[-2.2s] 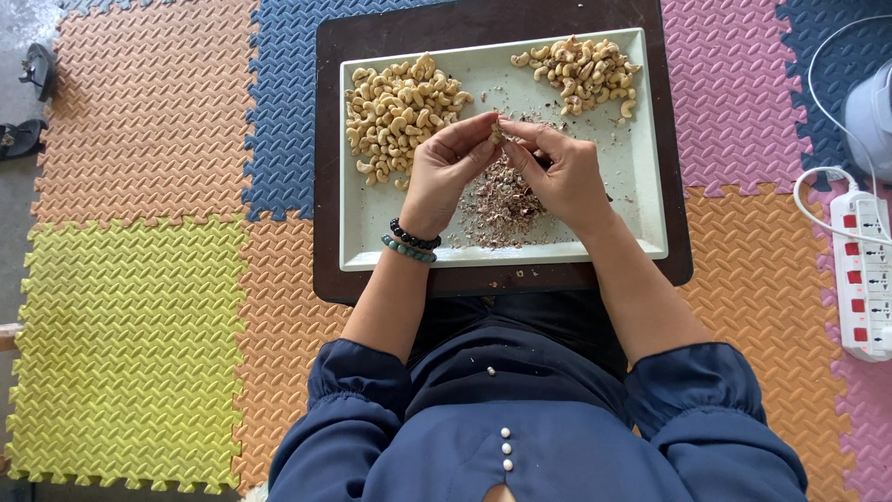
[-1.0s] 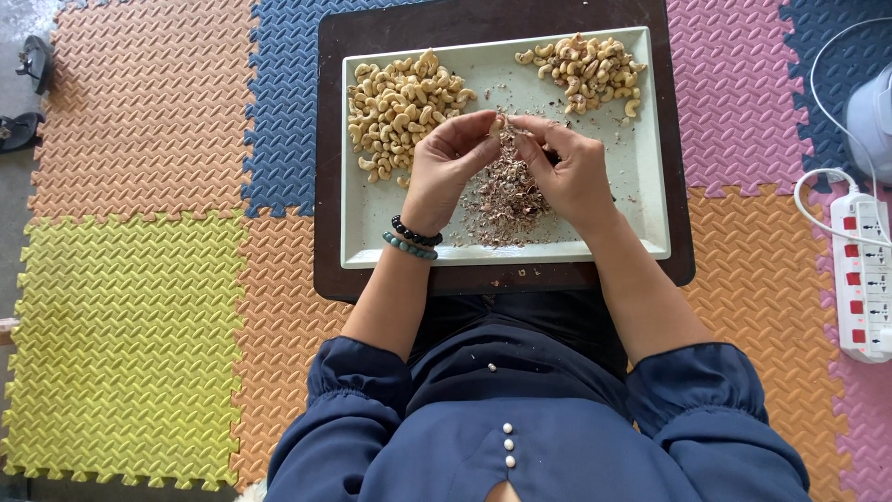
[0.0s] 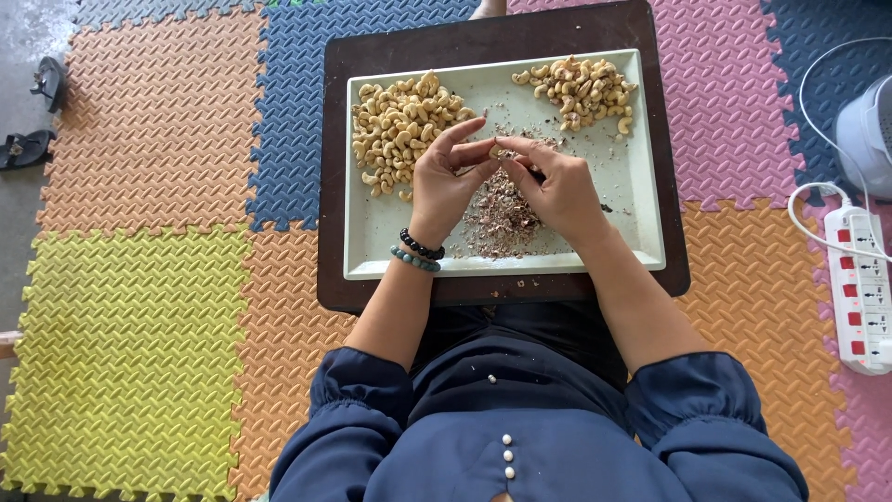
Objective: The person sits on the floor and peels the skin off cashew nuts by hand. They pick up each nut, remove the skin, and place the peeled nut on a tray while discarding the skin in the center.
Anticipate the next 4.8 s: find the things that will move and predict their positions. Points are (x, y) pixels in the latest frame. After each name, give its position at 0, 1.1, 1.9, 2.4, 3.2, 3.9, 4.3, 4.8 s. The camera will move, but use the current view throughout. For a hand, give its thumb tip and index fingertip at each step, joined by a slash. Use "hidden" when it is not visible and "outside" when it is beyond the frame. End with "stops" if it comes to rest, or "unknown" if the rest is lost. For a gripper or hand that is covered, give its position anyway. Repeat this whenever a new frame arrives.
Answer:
small black-handled peeling knife: (546, 176) (545, 174) (616, 122) (560, 134) (539, 174) stops
cashew nut: hidden hidden (571, 118) (508, 142) (496, 141) stops
left hand: (504, 165)/(481, 118) (496, 160)/(481, 119) (488, 154)/(490, 130) (501, 159)/(503, 142) (492, 149)/(492, 131) stops
right hand: (501, 162)/(496, 142) (505, 153)/(498, 141) (566, 122)/(575, 67) (518, 137)/(535, 89) (503, 153)/(498, 131) stops

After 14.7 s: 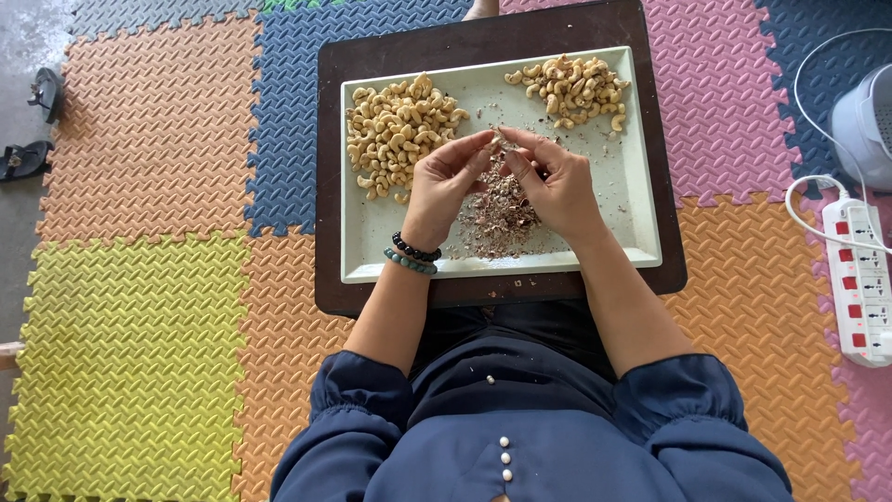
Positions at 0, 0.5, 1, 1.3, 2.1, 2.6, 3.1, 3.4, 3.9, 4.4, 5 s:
cashew nut: (498, 141) (490, 138) (493, 145) (495, 143) (483, 154) (487, 153) stops
right hand: (505, 154)/(498, 133) (501, 160)/(497, 131) (501, 156)/(494, 132) (507, 149)/(499, 130) (497, 168)/(488, 156) (497, 162)/(490, 133) (496, 164)/(491, 139) (497, 158)/(490, 143) (505, 157)/(495, 143) (499, 157)/(490, 142) (505, 155)/(499, 137)

